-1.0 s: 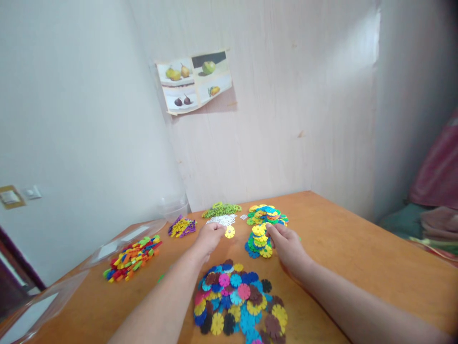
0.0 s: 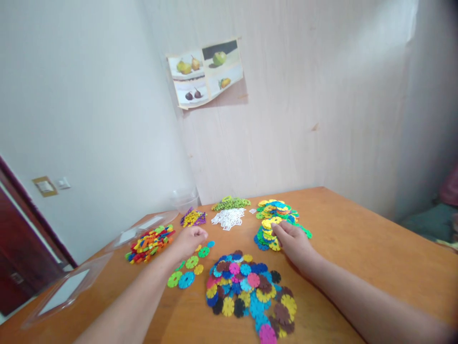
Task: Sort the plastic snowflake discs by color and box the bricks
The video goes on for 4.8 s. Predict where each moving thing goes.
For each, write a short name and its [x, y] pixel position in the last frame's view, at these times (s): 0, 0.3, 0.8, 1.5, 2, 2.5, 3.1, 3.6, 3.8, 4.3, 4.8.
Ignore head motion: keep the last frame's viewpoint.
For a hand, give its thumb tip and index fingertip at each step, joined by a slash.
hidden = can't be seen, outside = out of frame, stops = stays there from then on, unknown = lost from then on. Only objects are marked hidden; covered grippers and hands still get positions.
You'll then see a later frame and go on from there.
lime green snowflake disc: [192, 262] [192, 262] [192, 262] [204, 247] [261, 221] [267, 223] [267, 223] [267, 223] [267, 223] [267, 223] hidden
large light blue snowflake disc: [186, 280] [186, 280] [186, 280] [186, 280] [186, 280] [186, 280] [186, 280] [187, 279] [190, 278] [239, 229] [267, 223]
right hand: [273, 225]/[276, 238] [271, 227]/[276, 241] [272, 227]/[276, 240] [294, 210]/[288, 220] [297, 208]/[292, 217] [291, 212]/[288, 221] [270, 229]/[277, 241] [269, 231]/[279, 243] [270, 230]/[277, 242] [276, 220]/[279, 233] [277, 219]/[278, 231]

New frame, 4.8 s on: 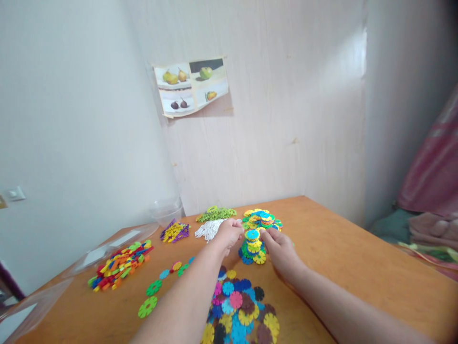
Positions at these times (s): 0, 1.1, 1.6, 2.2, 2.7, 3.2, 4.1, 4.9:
large blue snowflake disc: hidden [169, 302] [215, 249] [252, 237] stops
small blue snowflake disc: [192, 260] [192, 260] [192, 260] [192, 260] [192, 260] [192, 260] [195, 263] [212, 277]
left hand: [246, 231]/[243, 231] [165, 314]/[164, 300] [211, 247]/[208, 245] [244, 233]/[240, 234] [163, 246]/[162, 252] [150, 261]/[151, 274] [150, 258]/[154, 269] [154, 259]/[158, 269]
right hand: [261, 232]/[263, 243] [258, 241]/[261, 252] [261, 234]/[265, 246] [261, 232]/[264, 245] [255, 241]/[263, 254] [257, 249]/[266, 259] [200, 266]/[197, 261] [208, 268]/[211, 271]

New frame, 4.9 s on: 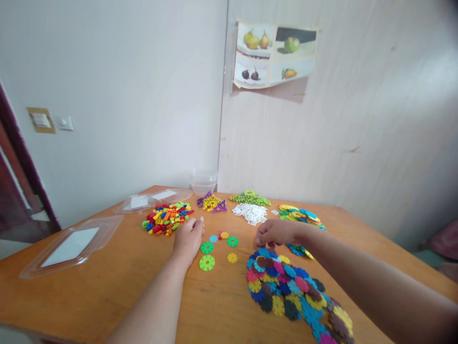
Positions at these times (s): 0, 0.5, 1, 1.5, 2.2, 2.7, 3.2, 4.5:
small orange-yellow snowflake disc: [225, 235] [225, 235] [227, 236] [255, 252] hidden hidden hidden hidden
small red brick: [220, 237] [220, 237] [220, 237] [220, 237] [219, 238] [180, 215] hidden hidden
green snowflake disc: [233, 242] [233, 242] [233, 242] [233, 242] [233, 242] [233, 242] [233, 242] [270, 210]
left hand: [203, 219]/[203, 229] [201, 219]/[201, 230] [200, 218]/[201, 229] [194, 216]/[198, 225] [157, 221]/[168, 223] [151, 225]/[165, 223] [155, 223]/[167, 222] [167, 218]/[172, 219]
right hand: [260, 244]/[261, 247] [233, 236]/[234, 234] [231, 238]/[231, 235] [252, 240]/[252, 241] [222, 240]/[221, 240] [184, 217]/[184, 220] [191, 214]/[191, 217] [271, 210]/[275, 211]

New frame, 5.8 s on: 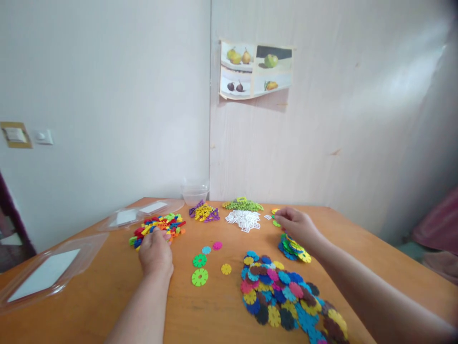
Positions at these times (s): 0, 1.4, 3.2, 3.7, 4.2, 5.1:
small pink snowflake disc: [217, 246] [217, 246] [216, 246] [245, 253] [255, 261] [255, 261]
small light blue snowflake disc: [206, 250] [206, 250] [206, 250] [206, 250] [206, 250] [231, 249]
right hand: [276, 220]/[276, 221] [252, 248]/[254, 248] [219, 252]/[218, 246] [247, 250]/[249, 248] [234, 250]/[232, 248] [235, 249]/[236, 247]

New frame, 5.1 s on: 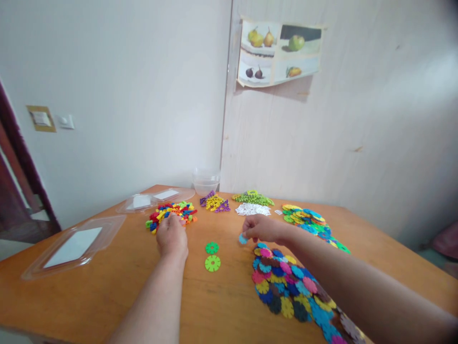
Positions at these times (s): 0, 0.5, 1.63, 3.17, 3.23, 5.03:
small light blue snowflake disc: [243, 239] [264, 247] stops
lime green snowflake disc: [213, 263] [213, 263] [266, 225] hidden hidden hidden
green snowflake disc: [212, 248] [212, 248] [212, 248] [210, 247] [209, 247] [315, 221]
left hand: [175, 215]/[181, 219] [176, 215]/[182, 219] [176, 216]/[180, 218] [178, 215]/[183, 218] [178, 216]/[183, 218] [185, 216]/[187, 218]
right hand: [246, 239]/[247, 237] [257, 243]/[258, 241] [272, 224]/[273, 222] [212, 254]/[216, 251] [211, 254]/[214, 249] [317, 224]/[318, 221]

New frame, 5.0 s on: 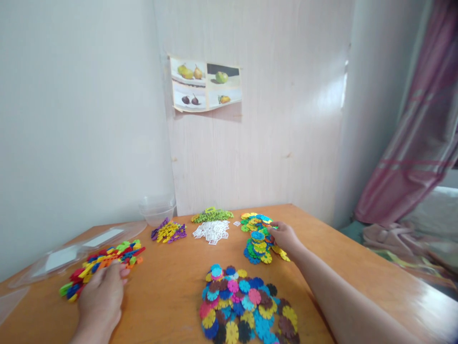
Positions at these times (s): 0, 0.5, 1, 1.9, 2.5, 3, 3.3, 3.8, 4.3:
pile of small multicolored snowflake discs: [245, 307] [245, 307] [245, 307] [233, 306] [223, 306] [210, 296] [206, 297] [210, 295] [212, 293]
left hand: [121, 264]/[125, 266] [122, 264]/[124, 267] [126, 262]/[129, 266] [232, 271]/[231, 261] [230, 269]/[231, 277] [214, 259]/[216, 268] [198, 252]/[204, 258] [193, 251]/[202, 254] [194, 251]/[203, 252]
right hand: [267, 230]/[269, 226] [275, 231]/[273, 230] [278, 224]/[278, 230] outside/[249, 289] outside/[226, 274] [207, 332]/[208, 263] [206, 299]/[209, 257] [217, 265]/[218, 249] [219, 257]/[218, 245]

